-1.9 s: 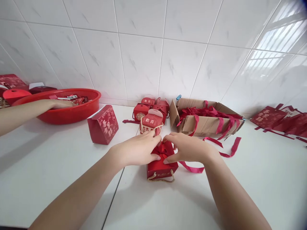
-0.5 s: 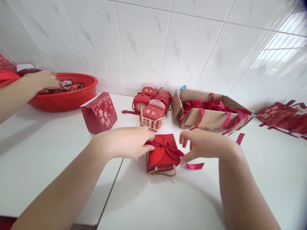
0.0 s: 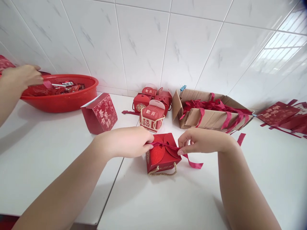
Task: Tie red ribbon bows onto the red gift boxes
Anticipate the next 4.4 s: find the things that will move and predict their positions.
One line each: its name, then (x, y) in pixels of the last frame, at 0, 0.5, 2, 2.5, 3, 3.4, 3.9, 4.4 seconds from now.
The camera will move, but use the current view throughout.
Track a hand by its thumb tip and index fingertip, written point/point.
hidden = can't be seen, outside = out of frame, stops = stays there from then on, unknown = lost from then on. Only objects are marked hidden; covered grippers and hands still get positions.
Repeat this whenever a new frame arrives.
square red gift box with rope handle: (163, 155) (164, 155) (165, 159) (162, 159) (159, 159) (159, 162) stops
red satin ribbon: (165, 146) (165, 146) (168, 136) (163, 136) (160, 135) (160, 136) (162, 137) (159, 143)
left hand: (151, 146)/(139, 152) (148, 147)/(141, 151) (164, 133)/(155, 142) (150, 147)/(140, 150) (160, 127)/(162, 125) (162, 132)/(155, 138) (159, 139)/(159, 137) (157, 143)/(158, 144)
right hand: (178, 155)/(187, 156) (181, 153)/(189, 153) (172, 143)/(169, 144) (165, 139)/(164, 144) (159, 144)/(162, 151) (158, 140)/(162, 149) (163, 141)/(167, 139) (162, 146)/(160, 142)

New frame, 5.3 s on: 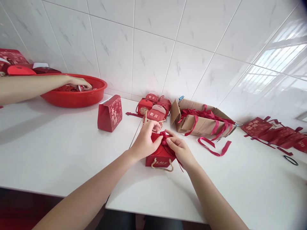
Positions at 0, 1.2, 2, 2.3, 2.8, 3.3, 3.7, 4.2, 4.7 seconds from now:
red satin ribbon: (164, 138) (162, 139) (159, 142) (155, 146) (155, 148) (156, 148) (155, 149) (160, 142) (161, 142)
left hand: (161, 137)/(162, 132) (159, 140)/(161, 141) (155, 137)/(159, 135) (156, 135)/(159, 133) (152, 139)/(156, 137) (160, 137)/(161, 139) (159, 134)/(157, 137) stops
right hand: (166, 137)/(162, 145) (174, 147)/(171, 141) (167, 140)/(159, 142) (171, 145)/(153, 147) (174, 145)/(155, 148) (174, 146)/(156, 150) (175, 148)/(155, 151) (171, 144)/(165, 139) (174, 146)/(170, 142)

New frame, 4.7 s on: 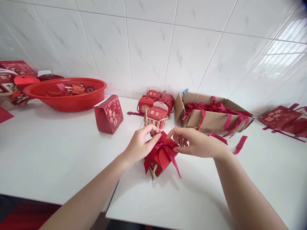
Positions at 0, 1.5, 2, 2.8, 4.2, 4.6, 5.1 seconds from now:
left hand: (160, 135)/(160, 137) (161, 135)/(160, 137) (159, 135)/(160, 137) (159, 132)/(158, 133) (166, 145)/(166, 145) (151, 139)/(159, 133) (157, 144)/(158, 145)
right hand: (177, 149)/(172, 144) (170, 146)/(169, 144) (175, 150)/(159, 148) (178, 149)/(164, 135) (180, 144)/(176, 140) (187, 152)/(182, 141) (180, 154)/(185, 148)

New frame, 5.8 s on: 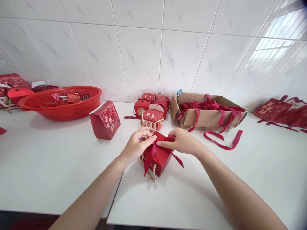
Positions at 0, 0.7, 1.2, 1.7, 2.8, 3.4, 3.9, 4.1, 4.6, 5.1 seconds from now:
square red gift box with rope handle: (157, 157) (156, 159) (156, 158) (158, 158) (163, 158) (169, 155) (239, 144) (264, 140) (275, 121) (275, 121)
red satin ribbon: (155, 144) (156, 149) (156, 149) (160, 147) (164, 149) (171, 145) (249, 136) (279, 132) (284, 115) (284, 115)
left hand: (156, 136)/(149, 146) (156, 136)/(152, 146) (156, 136)/(151, 146) (150, 128)/(147, 147) (149, 130)/(157, 137) (161, 146)/(162, 137) (163, 151)/(168, 143) (164, 150)/(167, 141) (164, 150)/(166, 141) (168, 151)/(167, 143)
right hand: (157, 143)/(177, 141) (155, 147)/(176, 144) (155, 149)/(174, 145) (168, 134)/(180, 139) (187, 150)/(180, 145) (185, 174)/(175, 148) unknown

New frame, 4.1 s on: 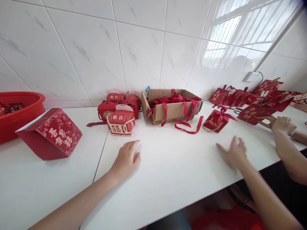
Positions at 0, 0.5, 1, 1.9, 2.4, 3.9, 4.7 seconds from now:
square red gift box with rope handle: (215, 122) (244, 113) stops
red satin ribbon: (223, 114) (223, 101) stops
left hand: (138, 153)/(141, 143) (138, 153)/(140, 143) (142, 152)/(142, 145) (145, 137)/(144, 130) (145, 136)/(145, 132) (137, 136)/(141, 133) (141, 140)/(135, 130)
right hand: (221, 141)/(237, 136) (215, 145)/(222, 141) (172, 187)/(166, 160) (148, 132)/(144, 130) (149, 126)/(147, 127) (149, 128)/(149, 133) (147, 131)/(147, 135)

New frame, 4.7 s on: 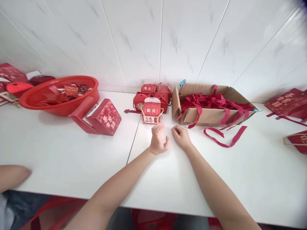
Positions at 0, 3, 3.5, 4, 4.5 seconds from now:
red floral tapered gift box: (104, 118) (173, 148) (171, 149) (171, 145) (172, 146)
dark red paper strip tag: (131, 111) hidden hidden (120, 112) (115, 123)
left hand: (166, 138)/(163, 128) (131, 141)/(123, 132) (116, 124)/(114, 115) (123, 120)/(127, 117) (118, 131)/(115, 123)
right hand: (173, 130)/(172, 133) (179, 168)/(183, 155) (175, 168)/(177, 153) (175, 161)/(177, 150) (176, 163)/(178, 151)

